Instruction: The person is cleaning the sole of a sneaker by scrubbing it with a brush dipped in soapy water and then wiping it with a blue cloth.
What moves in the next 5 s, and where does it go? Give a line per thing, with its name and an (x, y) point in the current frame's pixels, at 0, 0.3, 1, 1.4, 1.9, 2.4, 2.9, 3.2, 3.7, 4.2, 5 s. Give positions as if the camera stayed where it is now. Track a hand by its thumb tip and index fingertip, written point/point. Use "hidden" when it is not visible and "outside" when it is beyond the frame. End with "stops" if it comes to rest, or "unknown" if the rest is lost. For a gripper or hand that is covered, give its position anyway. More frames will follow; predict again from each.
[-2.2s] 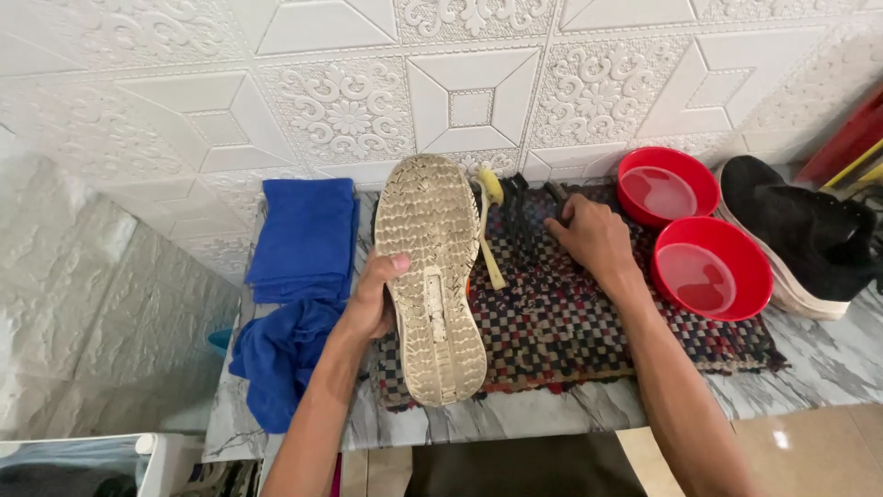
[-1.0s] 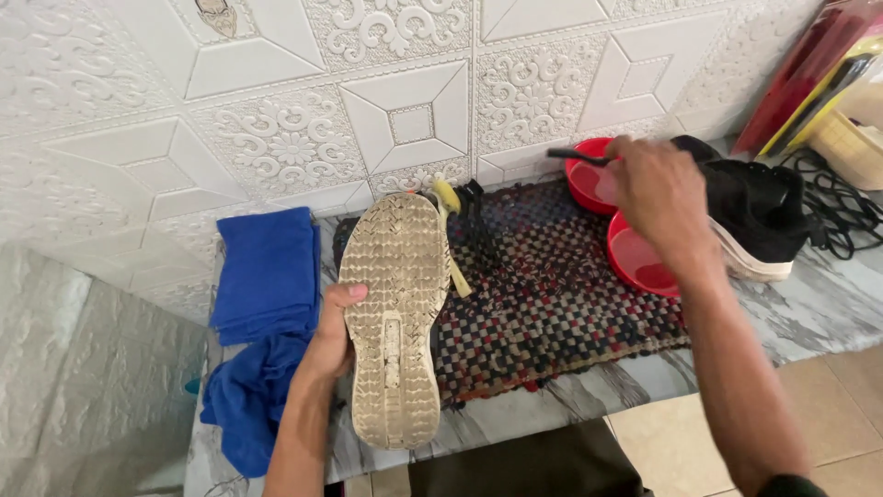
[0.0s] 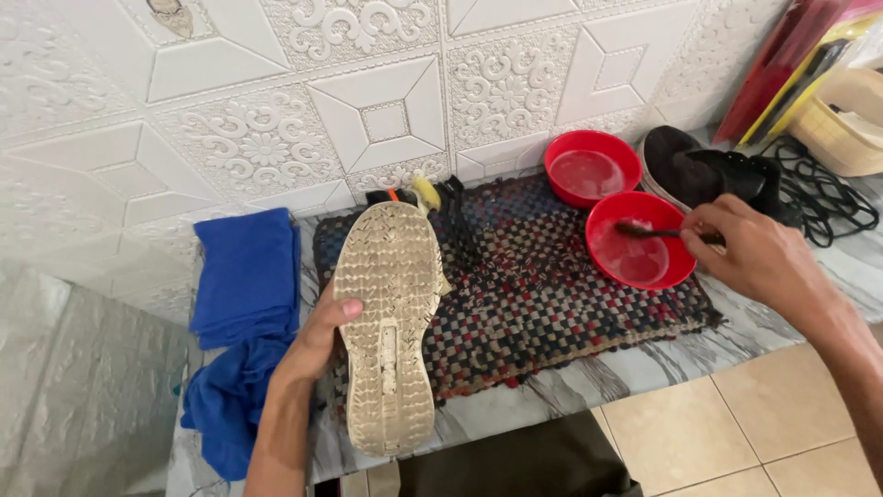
black sneaker with cream sole: (388, 324) (385, 329) (407, 348) (413, 359) (419, 369) (417, 369) (423, 338) (424, 335) (427, 343) (437, 349) (439, 354)
black scrubbing brush: (668, 233) (669, 242) (551, 271) (508, 315) (513, 307) (510, 303) (533, 265) (530, 243) (535, 245) (548, 255) (540, 280)
left hand: (360, 306)/(372, 252) (356, 303)/(366, 250) (399, 329)/(408, 265) (442, 326)/(422, 281) (440, 339)/(430, 291) (434, 340)/(428, 294) (459, 306)/(431, 262) (456, 296)/(431, 256) (469, 306)/(445, 260) (480, 316)/(457, 269) (479, 328)/(453, 277)
right hand: (689, 236)/(688, 230) (697, 245)/(707, 232) (546, 270)/(563, 260) (487, 324)/(517, 300) (496, 321)/(527, 297) (498, 318)/(527, 295) (504, 275)/(527, 260) (505, 255)/(532, 237) (505, 261)/(532, 245) (518, 268)/(542, 253) (515, 295)/(540, 282)

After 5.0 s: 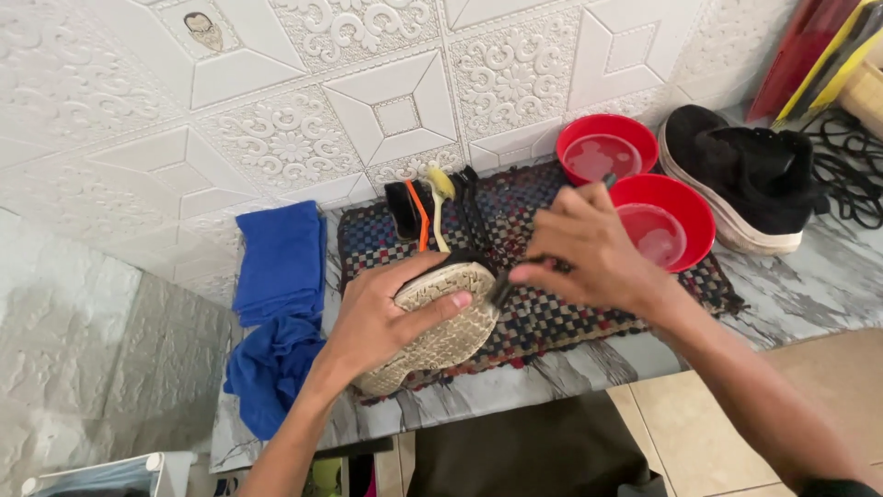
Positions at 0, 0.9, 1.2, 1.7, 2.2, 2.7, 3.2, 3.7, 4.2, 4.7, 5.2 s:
black sneaker with cream sole: (430, 329) (426, 308) (435, 327) (429, 332) (427, 337) (434, 341) (433, 337) (430, 325) stops
black scrubbing brush: (531, 261) (541, 248) (536, 247) (533, 261) (521, 285) (521, 316) (536, 275) (533, 283) (628, 153) (659, 213) (710, 214)
left hand: (464, 303)/(449, 259) (438, 295)/(437, 262) (455, 305)/(448, 263) (441, 304)/(449, 262) (437, 318)/(448, 273) (443, 324)/(451, 277) (442, 319)/(447, 275) (438, 303)/(444, 261) (438, 300)/(445, 264) (431, 294)/(432, 255) (434, 294)/(434, 252)
right hand: (505, 275)/(532, 264) (516, 248)/(540, 245) (511, 253)/(536, 242) (508, 274)/(534, 259) (501, 301)/(527, 285) (495, 329)/(522, 310) (521, 285)/(542, 274) (506, 294)/(539, 282) (639, 160)/(629, 149) (674, 221)/(669, 205) (731, 228)/(727, 205)

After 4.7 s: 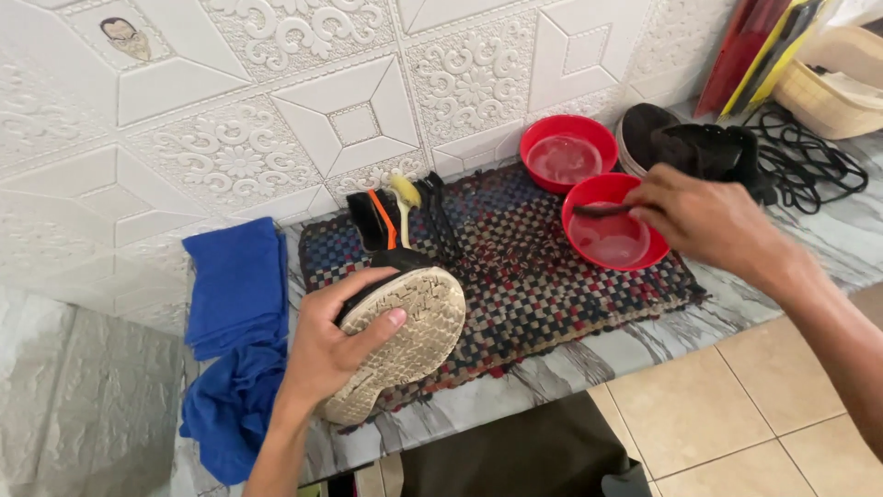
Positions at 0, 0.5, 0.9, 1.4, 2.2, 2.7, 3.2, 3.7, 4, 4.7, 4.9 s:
black scrubbing brush: (621, 210) (668, 208) (529, 303) (502, 306) (503, 298) (493, 312) (493, 287) (496, 275) (490, 292) (506, 267) (507, 269)
left hand: (401, 312)/(398, 269) (404, 312)/(401, 266) (429, 316)/(429, 280) (415, 312)/(414, 277) (422, 313)/(419, 278) (418, 310)/(413, 276) (415, 306)/(411, 274) (414, 302)/(408, 271) stops
right hand: (635, 216)/(629, 201) (689, 221)/(683, 199) (511, 329)/(517, 323) (481, 334)/(496, 328) (472, 334)/(494, 319) (461, 349)/(482, 330) (472, 318)/(495, 301) (478, 295)/(496, 284) (459, 325)/(480, 309) (483, 287)/(505, 274) (486, 288)/(511, 278)

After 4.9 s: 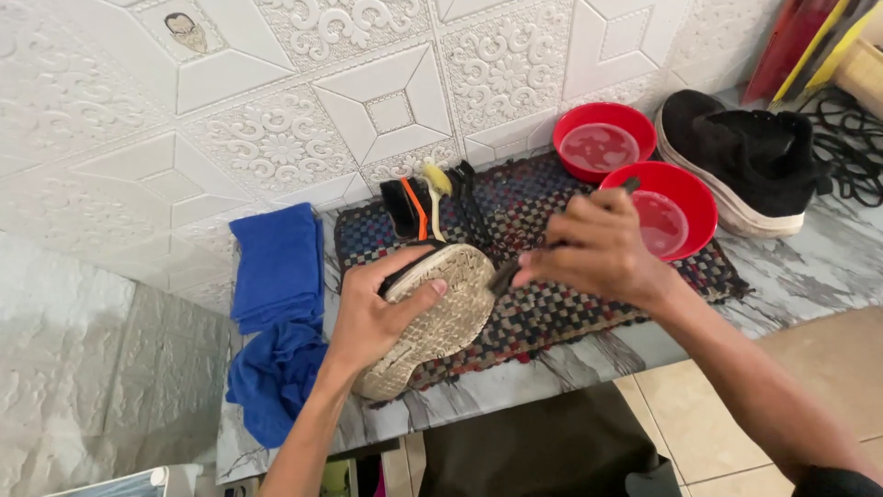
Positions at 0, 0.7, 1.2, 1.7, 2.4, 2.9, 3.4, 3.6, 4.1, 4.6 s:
black scrubbing brush: (538, 253) (520, 297) (517, 309) (530, 302) (526, 301) (556, 245) (543, 256) (533, 287) (536, 261) (533, 283)
left hand: (443, 281)/(436, 248) (448, 289)/(441, 255) (445, 291)/(440, 256) (445, 294)/(441, 259) (440, 287)/(438, 255) (445, 292)/(443, 258) (446, 294)/(442, 260) (449, 301)/(448, 264) (444, 293)/(439, 258) (433, 282)/(427, 249)
right hand: (516, 271)/(541, 262) (493, 325)/(507, 308) (487, 337)/(503, 321) (497, 328)/(519, 315) (497, 322)/(512, 309) (531, 267)/(545, 248) (519, 270)/(538, 256) (500, 312)/(526, 299) (515, 270)/(532, 260) (505, 291)/(525, 286)

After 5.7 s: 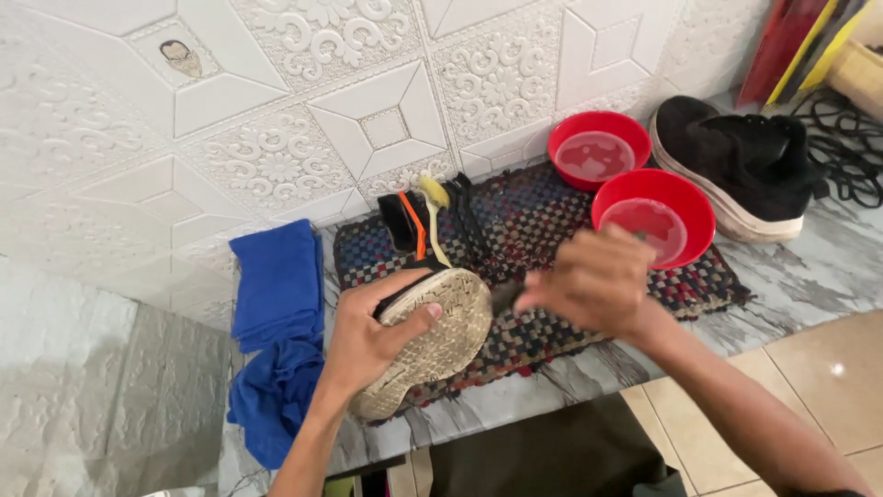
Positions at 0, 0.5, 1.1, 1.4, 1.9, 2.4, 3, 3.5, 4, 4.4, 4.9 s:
black sneaker with cream sole: (424, 337) (421, 334) (423, 339) (427, 339) (418, 334) (275, 325) (99, 411) (113, 393) (214, 346) (393, 312) (406, 303)
black scrubbing brush: (538, 283) (529, 242) (545, 248) (553, 251) (530, 292) (532, 284) (549, 292) stops
crumpled blue cloth: (273, 396) (273, 396) (273, 396) (273, 396) (273, 396) (273, 396) (273, 396) (250, 393) (347, 290) (464, 273) (474, 255)
left hand: (437, 306)/(431, 274) (436, 299)/(432, 266) (435, 305)/(430, 270) (436, 309)/(431, 274) (432, 305)/(422, 267) (244, 309)/(227, 272) outside (11, 414)/outside (177, 317)/(160, 278) (424, 282)/(400, 234) (428, 289)/(411, 245)
right hand: (518, 296)/(542, 285) (518, 251)/(543, 249) (515, 251)/(531, 244) (520, 260)/(537, 248) (493, 297)/(503, 286) (512, 296)/(514, 286) (252, 429)/(237, 355) (253, 403)/(260, 337) (369, 263)/(372, 251) (447, 290)/(469, 230) (452, 278)/(472, 212)

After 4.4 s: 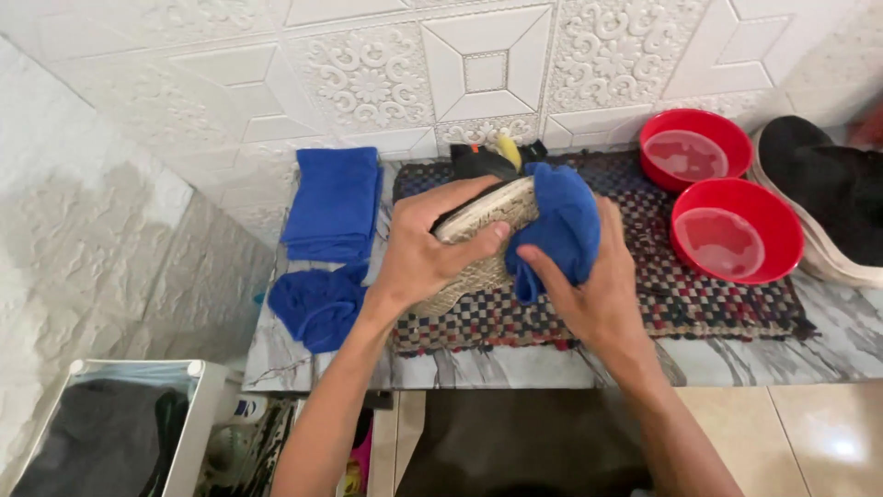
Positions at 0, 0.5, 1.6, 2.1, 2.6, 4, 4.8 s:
black sneaker with cream sole: (472, 251) (484, 247) (469, 234) (470, 228) (463, 224) (483, 223) (500, 236)
black scrubbing brush: (603, 281) (603, 281) (603, 281) (603, 281) (603, 281) (774, 222) (811, 240)
crumpled blue cloth: (557, 229) (571, 214) (612, 307) (791, 323) (775, 319) (812, 313) (812, 313)
left hand: (513, 229)/(498, 176) (511, 238)/(503, 192) (466, 208)/(463, 168) (472, 195)/(473, 167) (460, 189)/(461, 162) (491, 203)/(487, 163) (509, 216)/(512, 175)
right hand: (524, 246)/(564, 191) (535, 234)/(569, 174) (595, 317)/(599, 280) (788, 342)/(830, 303) (755, 359)/(775, 300) (818, 226)/(816, 223) (850, 275)/(859, 245)

